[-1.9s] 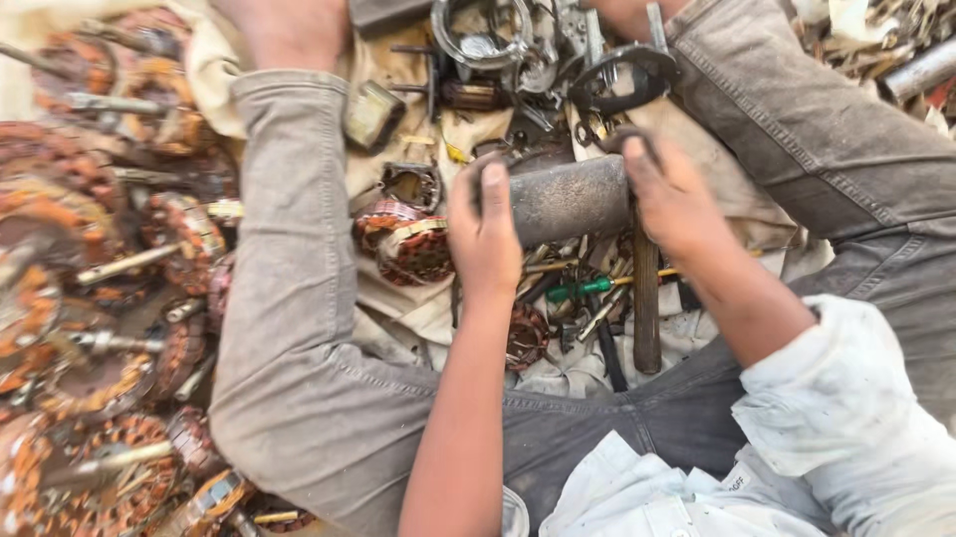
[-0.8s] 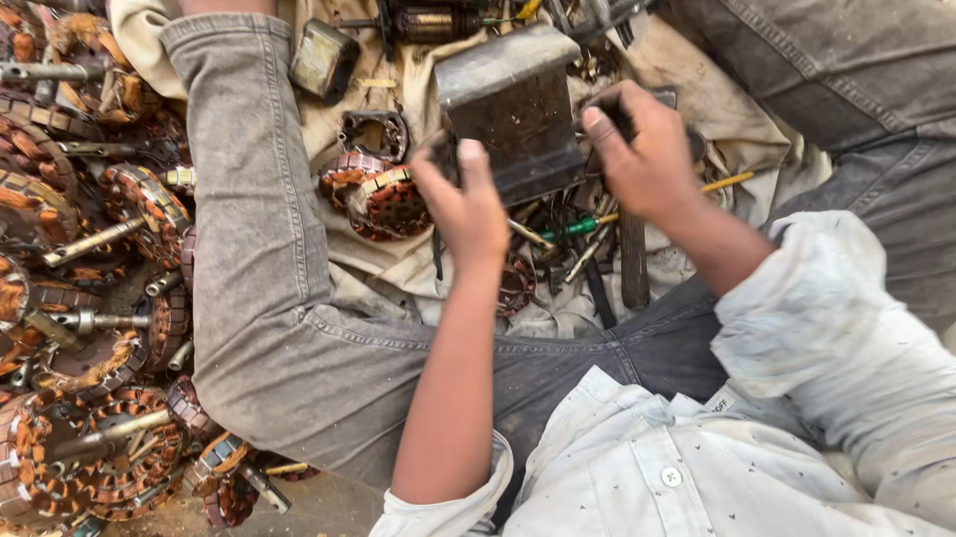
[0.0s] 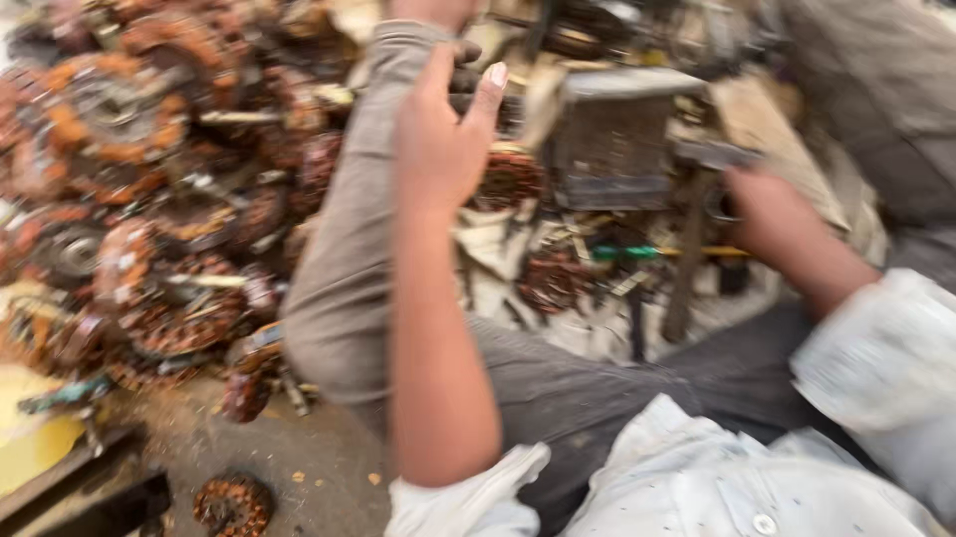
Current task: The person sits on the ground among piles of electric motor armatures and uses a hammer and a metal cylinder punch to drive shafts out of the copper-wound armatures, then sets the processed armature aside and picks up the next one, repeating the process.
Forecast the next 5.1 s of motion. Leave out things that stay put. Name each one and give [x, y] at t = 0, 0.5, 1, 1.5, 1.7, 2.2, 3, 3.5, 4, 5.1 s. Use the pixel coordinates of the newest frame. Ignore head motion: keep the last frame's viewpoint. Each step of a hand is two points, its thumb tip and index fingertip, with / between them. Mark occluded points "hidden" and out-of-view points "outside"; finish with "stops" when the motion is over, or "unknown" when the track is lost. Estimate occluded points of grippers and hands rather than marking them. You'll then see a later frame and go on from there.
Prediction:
metal cylinder punch: [723, 206] [640, 188] [619, 219] [542, 232] [543, 231] [622, 223] hidden hidden hidden hidden
wooden-handled hammer: [695, 224] [695, 224] [695, 224] [695, 224] [695, 224] [695, 224] [695, 224] [698, 216] [834, 214] [783, 258]
copper-wound armature with dark core: hidden hidden [304, 159] [309, 157] [274, 147] [565, 164] [631, 180] [639, 169] [636, 161] [645, 169]
left hand: [499, 82]/[475, 66] [394, 120]/[370, 100] [297, 188]/[274, 170] [316, 189]/[281, 171] [279, 164]/[244, 180] [562, 183]/[522, 195] [615, 140]/[589, 124] [633, 127]/[601, 120] [617, 119]/[598, 129] [623, 121]/[607, 133]
right hand: [730, 218]/[725, 182] [634, 193]/[630, 151] [641, 255]/[615, 183] [574, 257]/[544, 227] [566, 259]/[549, 220] [620, 264]/[632, 205] [595, 194]/[605, 134] [682, 191]/[748, 135] [869, 161]/[852, 147] [759, 264]/[775, 216]

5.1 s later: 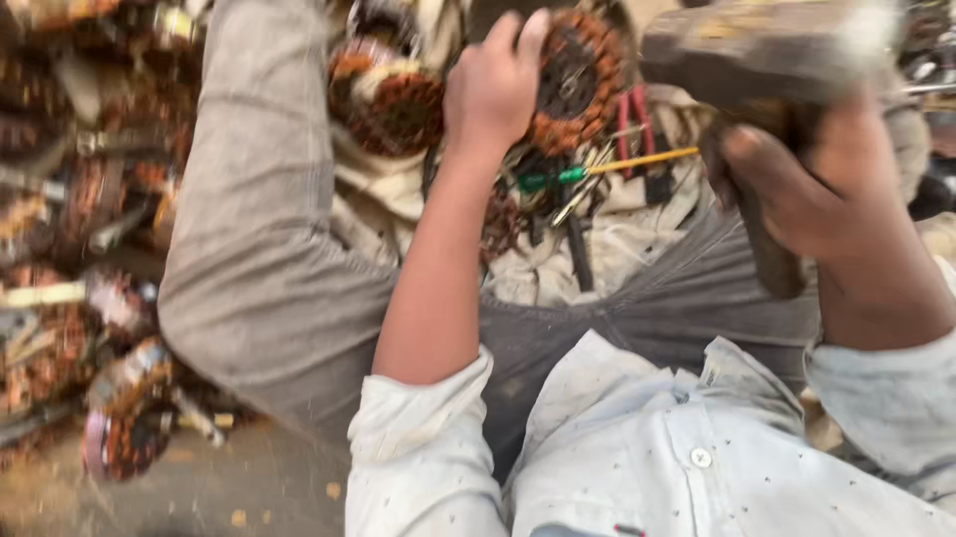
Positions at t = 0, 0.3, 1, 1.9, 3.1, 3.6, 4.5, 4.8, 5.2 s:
metal cylinder punch: hidden hidden [513, 162] [530, 183] [621, 119] [617, 106] [598, 105] [598, 117] [598, 97]
wooden-handled hammer: [762, 119] [647, 145] [638, 118] [608, 114] stops
copper-wound armature with dark core: [568, 82] [567, 81] [393, 148] [372, 32] [446, 142] [451, 123] outside hidden hidden
copper-wound armature with perforated core: [400, 109] [400, 109] [400, 109] [400, 109] [400, 109] [460, 154] [346, 31] hidden hidden
left hand: [539, 21]/[520, 45] [534, 31]/[516, 59] [373, 108]/[340, 138] [399, 67]/[291, 4] [409, 111]/[400, 88] [427, 129]/[430, 94] [319, 6]/outside outside [365, 65]/[322, 32]
right hand: [719, 146]/[726, 91] [613, 131]/[639, 72] [613, 130]/[632, 67] [542, 209]/[531, 150] [651, 93]/[625, 63] [646, 89]/[627, 64] [606, 100]/[621, 73] [602, 116]/[623, 86] [592, 115]/[623, 62]

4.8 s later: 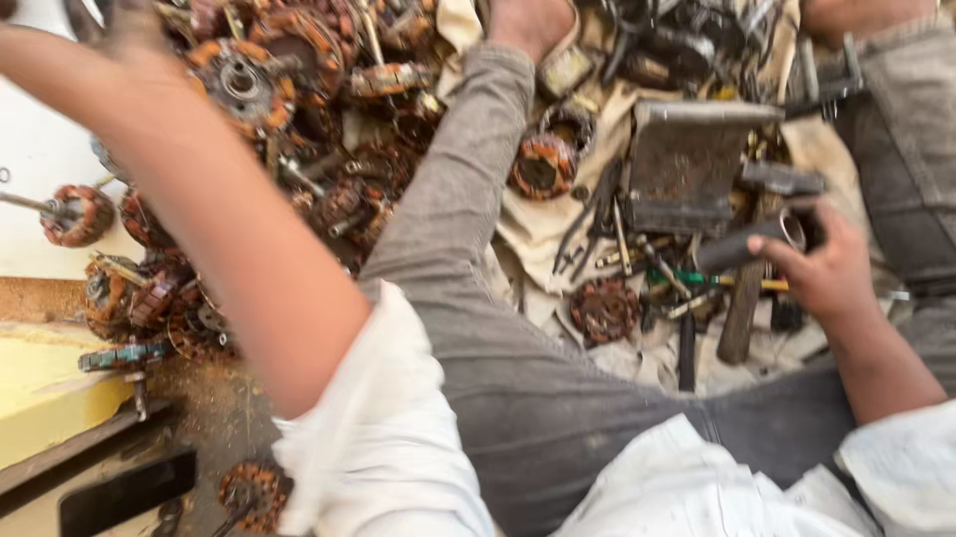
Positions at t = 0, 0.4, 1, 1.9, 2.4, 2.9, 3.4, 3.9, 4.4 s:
metal cylinder punch: [750, 245] [756, 229] [697, 196] [698, 199] [696, 195] [694, 198] [702, 197] [685, 260] hidden
small dark copper-wound armature: [603, 310] [603, 310] [603, 310] [604, 333] [621, 311] hidden hidden hidden hidden
orange-wound armature with silver core: [239, 85] [239, 85] [239, 85] [239, 85] [239, 85] [239, 85] [263, 129] [583, 182] [729, 185]
left hand: outside [551, 159]/[526, 129] [523, 167]/[533, 148] [601, 327]/[625, 283] [607, 325]/[592, 282] unknown
right hand: [755, 245]/[785, 223] [745, 244]/[791, 204] [680, 220]/[713, 179] [677, 218]/[706, 180] [683, 219]/[712, 181] [681, 219]/[713, 187] [683, 217]/[713, 181] [664, 286]/[671, 230] [672, 224]/[690, 178]

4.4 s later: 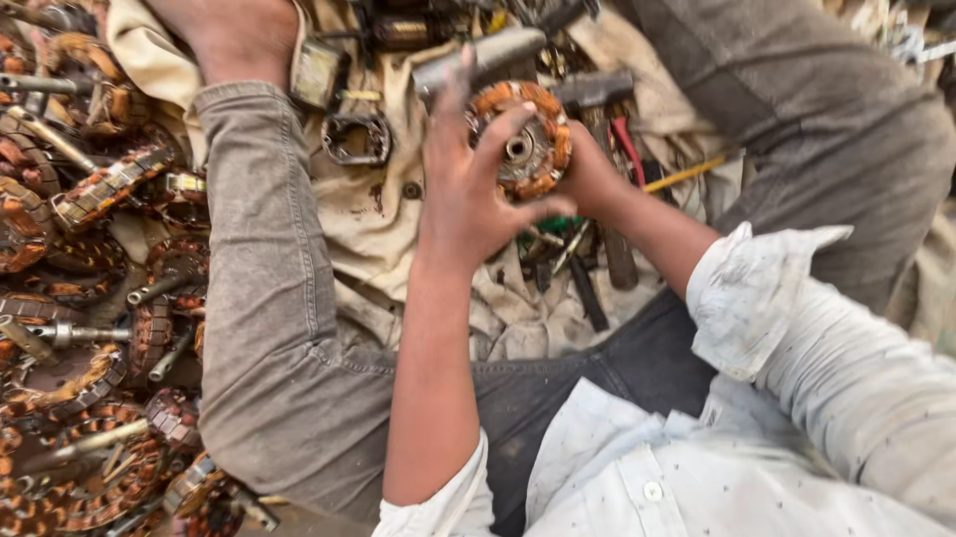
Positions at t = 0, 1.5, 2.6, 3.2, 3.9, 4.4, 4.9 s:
wooden-handled hammer: [600, 149] [670, 181] [744, 198] [712, 202] [699, 211] [694, 213] [745, 193]
orange-wound armature with silver core: [517, 140] [546, 120] [551, 139] [557, 133] [559, 130] stops
left hand: [559, 206]/[515, 115] [580, 166]/[522, 77] [578, 167]/[526, 80] [521, 89]/[519, 111] [523, 84]/[512, 98] [525, 84]/[515, 93] [525, 87]/[515, 89]
right hand: [507, 185]/[500, 129] [658, 189]/[686, 129] [747, 138]/[741, 115] [690, 209]/[734, 143] [694, 210]/[703, 154] [696, 221]/[698, 185] [736, 206]/[747, 182]

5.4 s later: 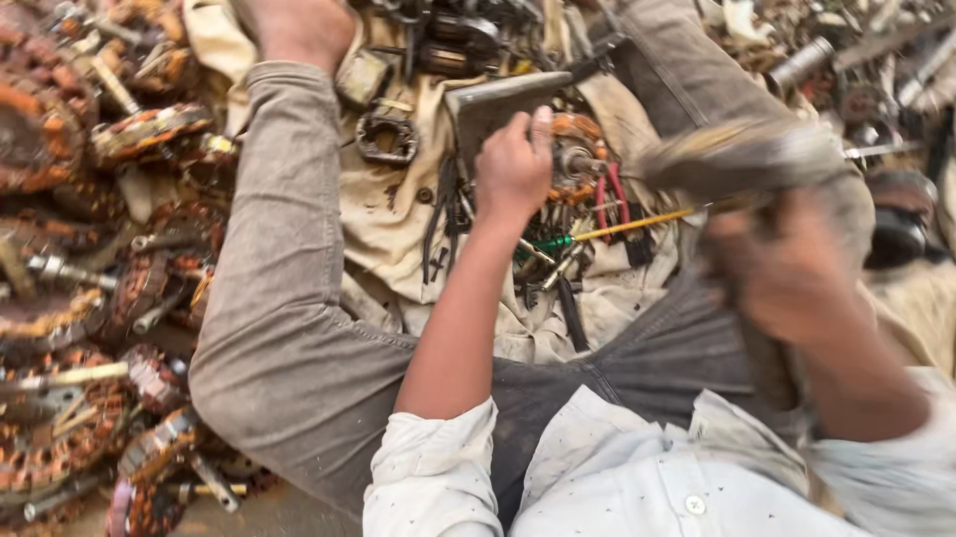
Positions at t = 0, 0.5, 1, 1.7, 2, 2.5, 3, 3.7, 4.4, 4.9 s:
wooden-handled hammer: [739, 231] [760, 213] [829, 211] [680, 183] [792, 187] [774, 199] [743, 201] [621, 177] stops
orange-wound armature with silver core: [568, 157] [571, 158] [570, 161] [565, 160] [578, 159] [571, 166] [566, 167] [586, 242] [583, 240] [561, 229]
left hand: [544, 110]/[532, 128] [546, 113]/[535, 130] [544, 116]/[531, 133] [537, 111]/[532, 132] [550, 114]/[546, 114] [538, 121]/[534, 136] [539, 129]/[525, 137] [573, 213]/[529, 234] [582, 232]/[539, 242] [515, 200]/[527, 217]
right hand: [724, 241]/[733, 218] [747, 229]/[745, 214] [769, 227]/[786, 195] [683, 220]/[698, 188] [785, 162]/[773, 136] [771, 219]/[746, 179] [733, 232]/[719, 192] [598, 251]/[602, 209] [583, 257]/[585, 203] [598, 232]/[578, 198]

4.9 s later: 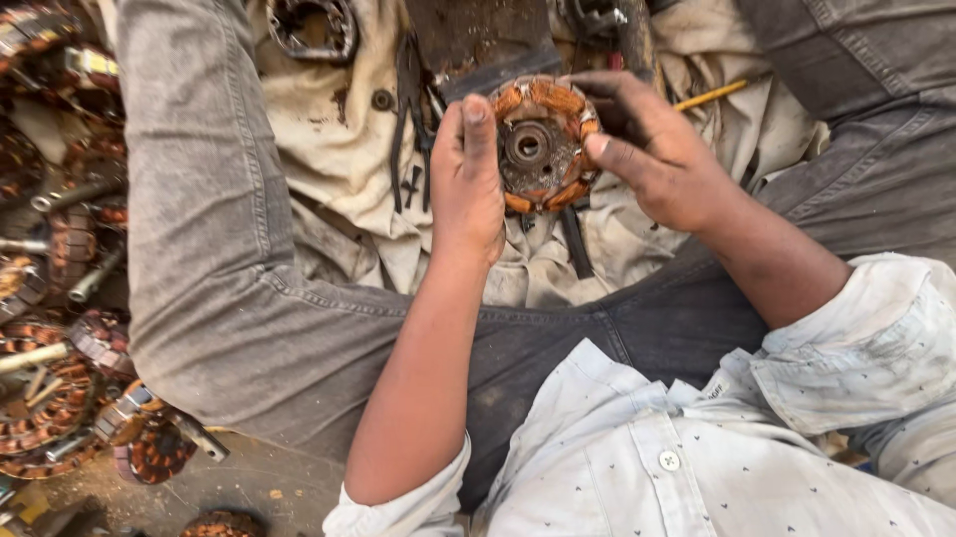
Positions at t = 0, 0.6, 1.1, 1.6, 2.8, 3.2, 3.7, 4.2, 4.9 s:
metal cylinder punch: hidden hidden [515, 144] [515, 144] [565, 118] [592, 68] [492, 81] hidden hidden
orange-wound armature with silver core: [535, 145] [540, 171] [397, 139] outside hidden hidden hidden hidden hidden
red-wound armature with yellow rim: hidden hidden hidden hidden [71, 36] outside [378, 3] [502, 41] [533, 69]
left hand: [471, 104]/[503, 120] [496, 141]/[522, 88] [322, 129]/[375, 78] outside [88, 124]/[81, 97] [86, 42]/outside [394, 51]/[310, 2] [574, 160]/[519, 105] outside
right hand: [589, 143]/[568, 88] [603, 186]/[590, 187] [675, 31]/outside [636, 46]/outside [577, 148]/[552, 119] [611, 65]/[578, 68] [494, 163]/[509, 98] [497, 105]/[481, 30] [523, 36]/[519, 3]

